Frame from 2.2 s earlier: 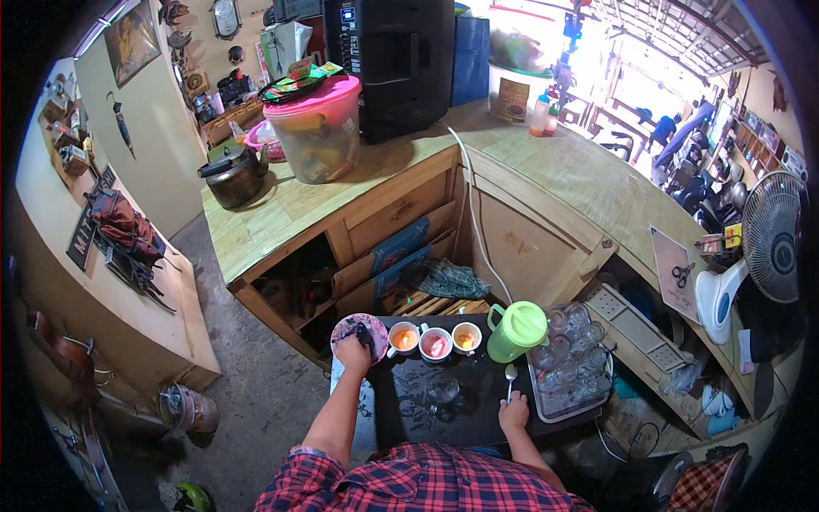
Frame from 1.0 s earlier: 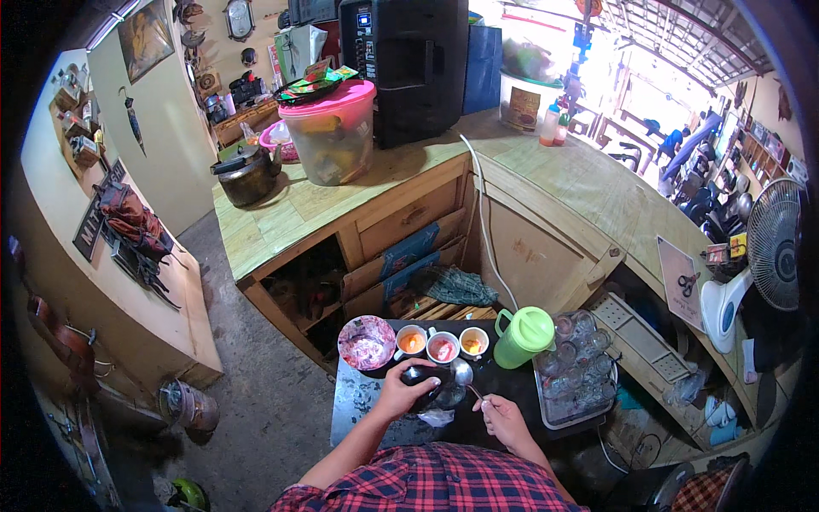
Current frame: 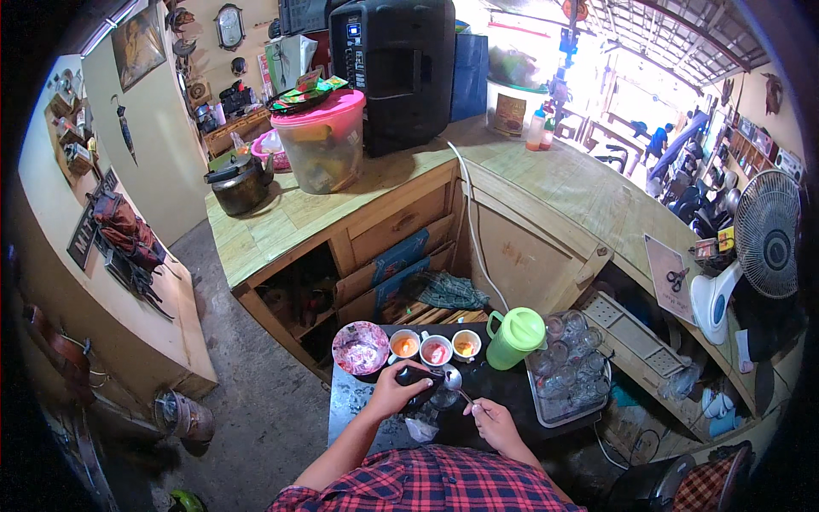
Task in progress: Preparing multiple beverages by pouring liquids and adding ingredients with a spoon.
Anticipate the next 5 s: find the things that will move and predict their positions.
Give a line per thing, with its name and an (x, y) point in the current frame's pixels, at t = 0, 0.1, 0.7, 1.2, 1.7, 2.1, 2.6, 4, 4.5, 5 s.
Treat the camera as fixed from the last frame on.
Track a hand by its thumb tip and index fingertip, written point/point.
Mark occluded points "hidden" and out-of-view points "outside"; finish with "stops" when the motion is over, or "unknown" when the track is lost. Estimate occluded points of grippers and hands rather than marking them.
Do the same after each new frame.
plastic bag of dark syrup: (420, 385) (421, 385) (380, 359) (367, 357) stops
metal spoon: (463, 393) (464, 393) (464, 394) (482, 393) (492, 392) (505, 389) (489, 395) (491, 370) (495, 378) (478, 383)
clear patterned glass mug: (444, 397) (444, 397) (444, 397) (444, 397) (443, 392) (442, 384) (439, 372) (438, 373) stops
left hand: (429, 383)/(426, 371) (431, 385)/(428, 374) (390, 361)/(385, 351) (432, 411)/(408, 376) (438, 409)/(424, 393) (435, 403)/(416, 404) (419, 397)/(409, 396) (428, 397)/(422, 396) (422, 397)/(415, 400) (422, 397)/(412, 400)
right hand: (474, 407)/(465, 414) (474, 407)/(466, 414) (477, 407)/(469, 416) (494, 407)/(490, 407) (509, 400)/(504, 397) (548, 385)/(531, 387) (545, 370)/(522, 383) (537, 355)/(520, 364) (521, 350)/(504, 369) (479, 376)/(481, 381)

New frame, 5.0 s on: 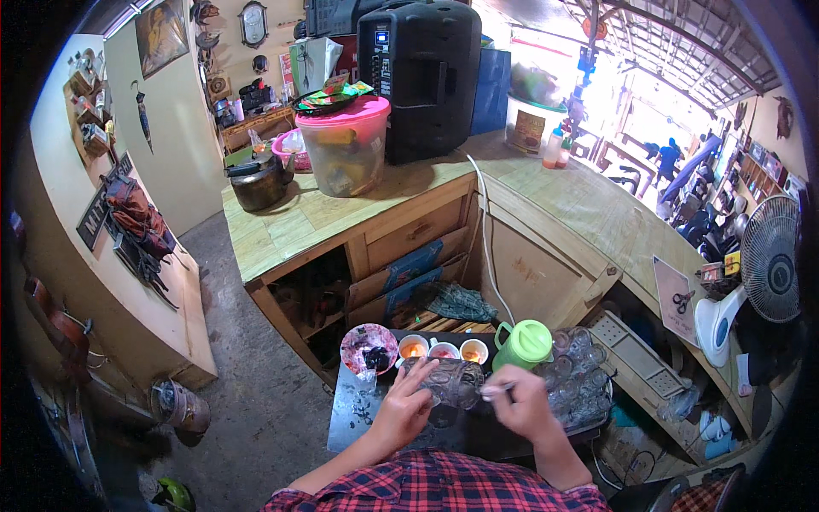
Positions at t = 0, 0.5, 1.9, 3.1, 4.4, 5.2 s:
metal spoon: (488, 390) (494, 384) (495, 405) (498, 406) (511, 396) (516, 393)
clear patterned glass mug: (452, 383) (461, 394) (454, 406) (454, 406) (468, 423) (468, 414)
left hand: (430, 402)/(421, 405) (445, 417)/(424, 415) (435, 430)/(408, 428) (449, 437)/(422, 426) (446, 438)/(423, 431) (441, 409)/(421, 415)
right hand: (489, 383)/(491, 389) (492, 387)/(493, 379) (510, 404)/(505, 399) (529, 380)/(502, 398) (514, 401)/(520, 391) (532, 395)/(523, 392)

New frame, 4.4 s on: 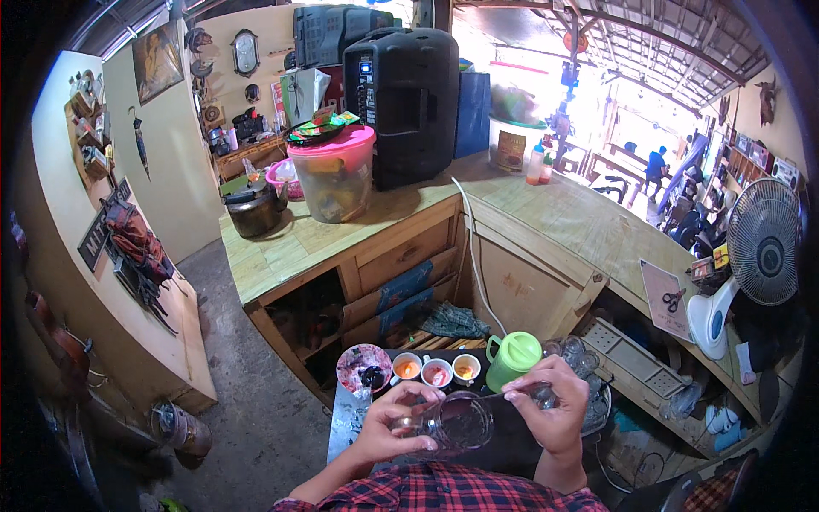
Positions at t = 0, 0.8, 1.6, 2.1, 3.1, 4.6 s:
metal spoon: (493, 396) (496, 391) (498, 385) (495, 400) (479, 409) (489, 381)
clear patterned glass mug: (454, 424) (454, 416) (452, 425) (450, 414) (442, 402) (442, 415)
left hand: (435, 439)/(413, 434) (429, 413)/(411, 420) (425, 404)/(440, 387) (425, 420)/(402, 424) (445, 430)/(413, 428) (417, 400)/(416, 401)
right hand: (497, 401)/(501, 390) (511, 392)/(502, 390) (526, 378)/(520, 381) (512, 399)/(511, 389) (518, 381)/(510, 377) (508, 375)/(498, 356)

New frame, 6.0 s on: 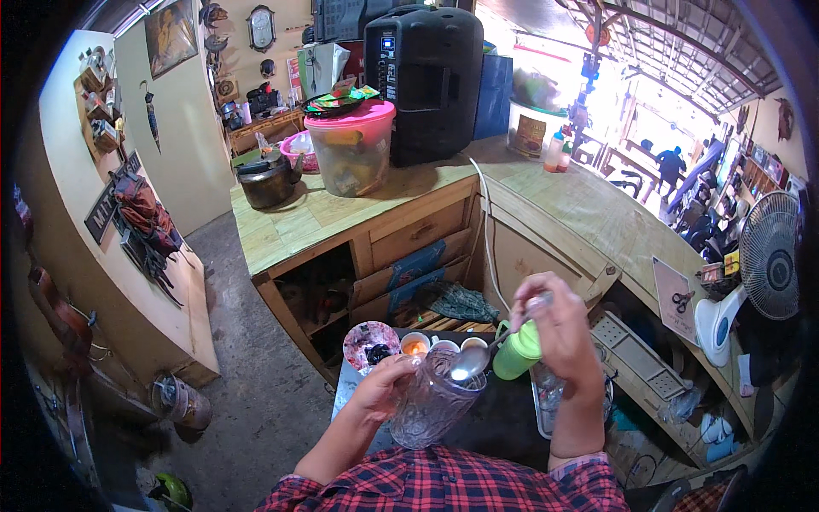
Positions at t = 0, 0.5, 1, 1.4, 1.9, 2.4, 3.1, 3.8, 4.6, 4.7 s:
metal spoon: (494, 344) (493, 359) (482, 359) (506, 353) (489, 373) (483, 371) (469, 362) (476, 362) (494, 386) (477, 391)
clear patterned glass mug: (435, 398) (437, 382) (447, 370) (433, 369) (435, 378) (452, 391) (439, 398) (437, 400) (442, 390) (443, 391)
left hand: (411, 361)/(427, 355) (426, 363)/(424, 365) (443, 381)/(424, 383) (454, 399)/(431, 407) (455, 408)/(436, 416) (436, 401)/(410, 406) (406, 371)/(431, 357) (428, 370)/(430, 369) (427, 389)/(410, 392) (429, 392)/(408, 395)
right hand: (512, 315)/(502, 310) (515, 340)/(491, 332) (507, 331)/(486, 335) (553, 317)/(526, 323) (535, 341)/(509, 349) (499, 364)/(486, 352) (492, 338)/(469, 329) (480, 328)/(462, 334) (532, 352)/(514, 369) (505, 365)/(494, 385)

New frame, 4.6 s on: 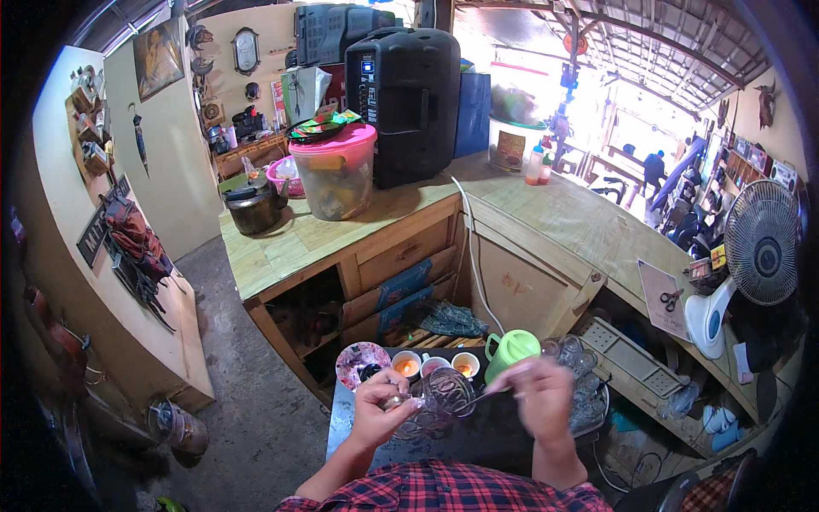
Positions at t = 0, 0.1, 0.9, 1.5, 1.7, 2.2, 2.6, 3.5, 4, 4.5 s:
metal spoon: (482, 397) (467, 402) (468, 394) (475, 402) (482, 423) (532, 423) (509, 409) (511, 386) (493, 395) (493, 398)
clear patterned glass mug: (434, 403) (435, 405) (441, 415) (431, 395) (432, 404) (473, 406) (481, 418) (465, 418) (455, 415) (463, 409)
left hand: (419, 403)/(402, 407) (422, 406)/(401, 409) (419, 411)/(404, 414) (424, 419)/(395, 417) (437, 441)/(419, 435) (475, 441)/(454, 436) (463, 417)/(437, 416) (443, 405)/(438, 408) (448, 403)/(434, 408) (458, 409)/(440, 412)
right hand: (518, 362)/(501, 379) (492, 376)/(484, 396) (488, 393)/(481, 384) (517, 399)/(510, 396) (497, 431)/(486, 422) (552, 419)/(549, 418) (537, 411)/(527, 406) (521, 380)/(516, 370) (509, 380)/(504, 370) (507, 388)/(502, 385)

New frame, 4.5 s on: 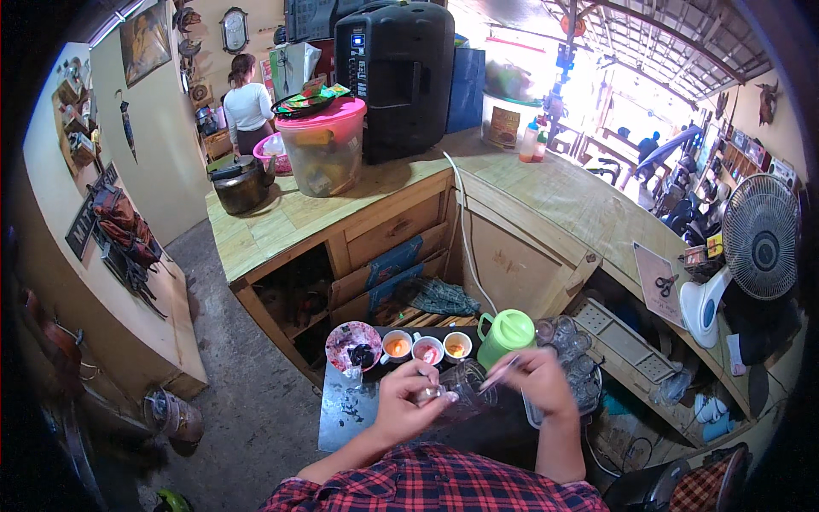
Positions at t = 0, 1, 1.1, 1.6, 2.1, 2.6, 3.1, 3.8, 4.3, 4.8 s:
metal spoon: (488, 383) (507, 389) (506, 382) (505, 368) (484, 371) (476, 390) (486, 389) (482, 390) (464, 381) (457, 382)
clear patterned glass mug: (457, 394) (449, 387) (448, 388) (447, 404) (444, 412) (447, 397) (421, 368) (433, 374) (417, 387) (429, 396)
left hand: (451, 395)/(433, 397) (452, 413)/(430, 413) (453, 410)/(424, 410) (423, 382)/(429, 381) (421, 378)/(437, 383) (420, 397)/(393, 393) (445, 402)/(427, 409) (434, 405)/(405, 396) (404, 391)/(385, 387) (400, 376)/(394, 384)
right hand: (502, 372)/(497, 369) (527, 381)/(525, 386) (517, 375)/(516, 379) (516, 359)/(509, 346) (508, 371)/(500, 366) (490, 392)/(489, 385) (530, 391)/(506, 386) (504, 386)/(487, 382) (483, 375)/(475, 374) (490, 376)/(479, 371)

